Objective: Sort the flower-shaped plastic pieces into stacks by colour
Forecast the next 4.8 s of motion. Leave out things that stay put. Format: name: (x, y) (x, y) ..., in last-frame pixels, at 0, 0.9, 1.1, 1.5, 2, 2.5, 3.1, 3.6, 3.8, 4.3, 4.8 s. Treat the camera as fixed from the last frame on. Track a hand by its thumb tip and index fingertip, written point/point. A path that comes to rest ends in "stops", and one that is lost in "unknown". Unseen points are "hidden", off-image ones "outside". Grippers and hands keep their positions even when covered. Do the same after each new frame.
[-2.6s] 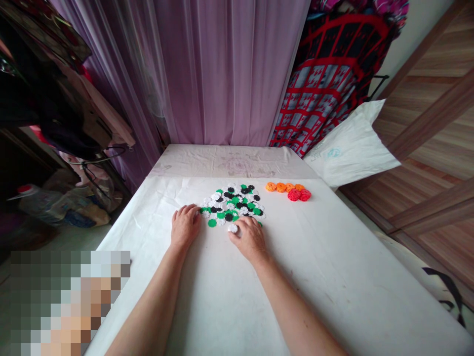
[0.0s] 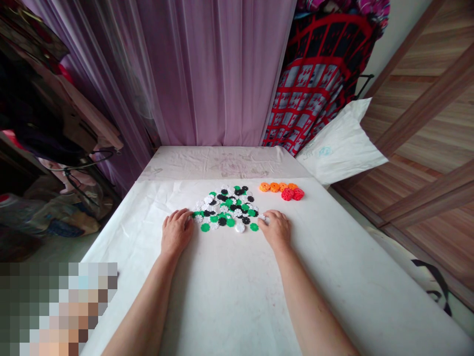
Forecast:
white flower piece: (262, 218) (241, 225) (241, 225) (240, 225) (240, 227) (240, 227) (240, 227) (240, 227) (240, 227) hidden hidden
white flower piece: hidden hidden hidden hidden hidden hidden hidden (247, 217) (249, 217) (241, 226) (240, 226)
right hand: (261, 219)/(262, 217) (241, 229)/(241, 224) (241, 228)/(241, 224) (244, 225)/(242, 222) (240, 217)/(238, 209) (238, 216)/(237, 210) (250, 216)/(241, 214) (246, 220)/(245, 214) (246, 220)/(245, 216) (241, 229)/(240, 222) (239, 231)/(240, 225)

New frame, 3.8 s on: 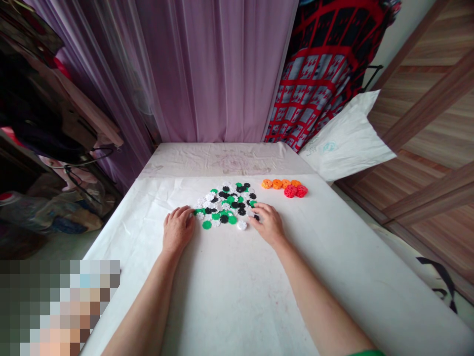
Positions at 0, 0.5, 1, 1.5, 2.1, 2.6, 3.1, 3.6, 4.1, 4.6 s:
white flower piece: (251, 214) (243, 223) (242, 223) (241, 224) (241, 224) (241, 224) (241, 224) hidden hidden hidden
white flower piece: hidden hidden hidden hidden hidden (256, 213) (258, 212) (243, 223) stops
right hand: (248, 218)/(247, 213) (243, 226)/(241, 219) (241, 228)/(242, 222) (261, 216)/(258, 213) (253, 213)/(252, 208) (257, 216)/(256, 211) (259, 214)/(259, 211) (245, 226)/(244, 221) (245, 225)/(244, 219) (262, 209)/(261, 201)

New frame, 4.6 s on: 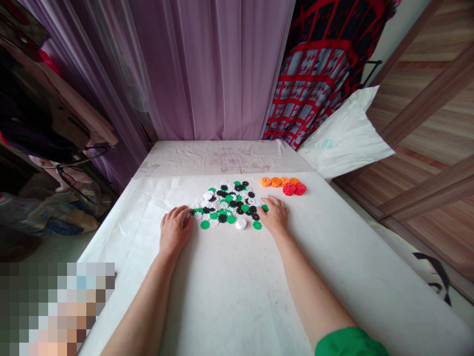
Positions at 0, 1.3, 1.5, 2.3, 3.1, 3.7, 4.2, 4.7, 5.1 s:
white flower piece: (258, 203) (259, 205) (260, 205) (259, 206) (243, 221) stops
right hand: (261, 208)/(260, 200) (259, 210)/(259, 206) (260, 208)/(261, 205) (259, 209)/(259, 206) (242, 223)/(242, 219) (241, 226)/(241, 217) (241, 225)/(242, 218) (251, 204)/(253, 199) (253, 207)/(253, 204)

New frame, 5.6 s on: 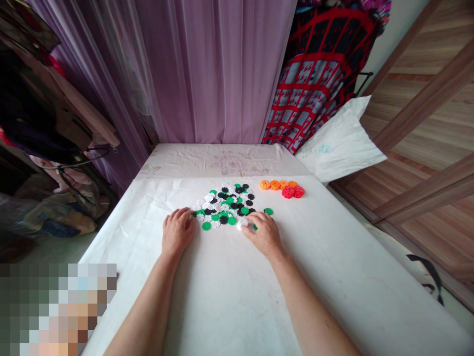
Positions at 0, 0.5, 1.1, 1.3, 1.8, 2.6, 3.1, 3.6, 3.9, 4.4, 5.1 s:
black flower piece: hidden hidden hidden (249, 203) (253, 205) (259, 207) stops
right hand: (244, 225)/(243, 220) (247, 223)/(246, 218) (253, 214)/(245, 213) (254, 212)/(246, 208) (247, 209)/(238, 205) (263, 212)/(252, 212) (271, 217)/(264, 218) (280, 214)/(269, 213) (272, 218)/(265, 216) (270, 213)/(262, 209) (250, 194)/(246, 187)

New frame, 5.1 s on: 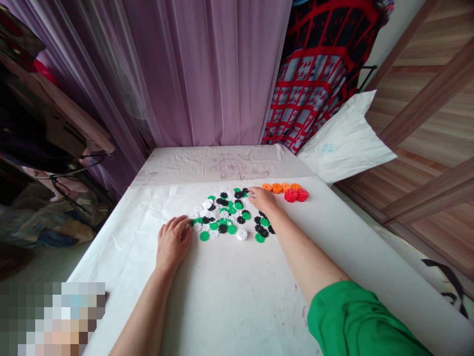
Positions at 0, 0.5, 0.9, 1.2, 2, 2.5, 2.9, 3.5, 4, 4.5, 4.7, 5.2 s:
white flower piece: (250, 194) (251, 195) (250, 222) (243, 231) (243, 232) (243, 232) (243, 232) (243, 232) hidden hidden hidden hidden
white flower piece: hidden hidden hidden hidden hidden hidden (249, 199) (255, 214) (244, 229) stops
right hand: (250, 198)/(247, 191) (249, 199)/(249, 195) (250, 226)/(249, 212) (245, 236)/(241, 222) (242, 236)/(238, 228) (246, 226)/(242, 219) (247, 204)/(248, 198) (252, 218)/(249, 211) (246, 235)/(242, 228) (247, 236)/(245, 225) (251, 227)/(249, 220) (247, 202)/(249, 195)

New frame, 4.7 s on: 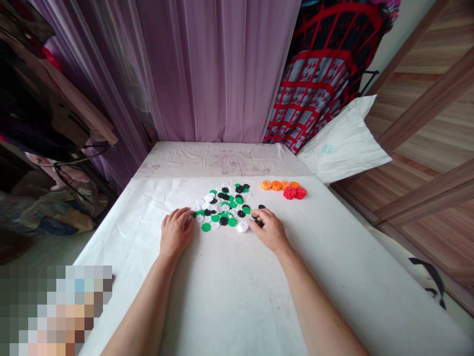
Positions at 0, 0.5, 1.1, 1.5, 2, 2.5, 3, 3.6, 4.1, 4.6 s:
white flower piece: hidden (249, 194) (249, 202) (248, 221) (244, 223) stops
right hand: (251, 220)/(249, 214) (247, 197)/(249, 191) (250, 205)/(251, 202) (251, 225)/(252, 219) (247, 228)/(246, 222) (244, 231)/(241, 222) (246, 232)/(244, 223) (257, 220)/(248, 217) (251, 201)/(242, 197) (249, 204)/(250, 200)

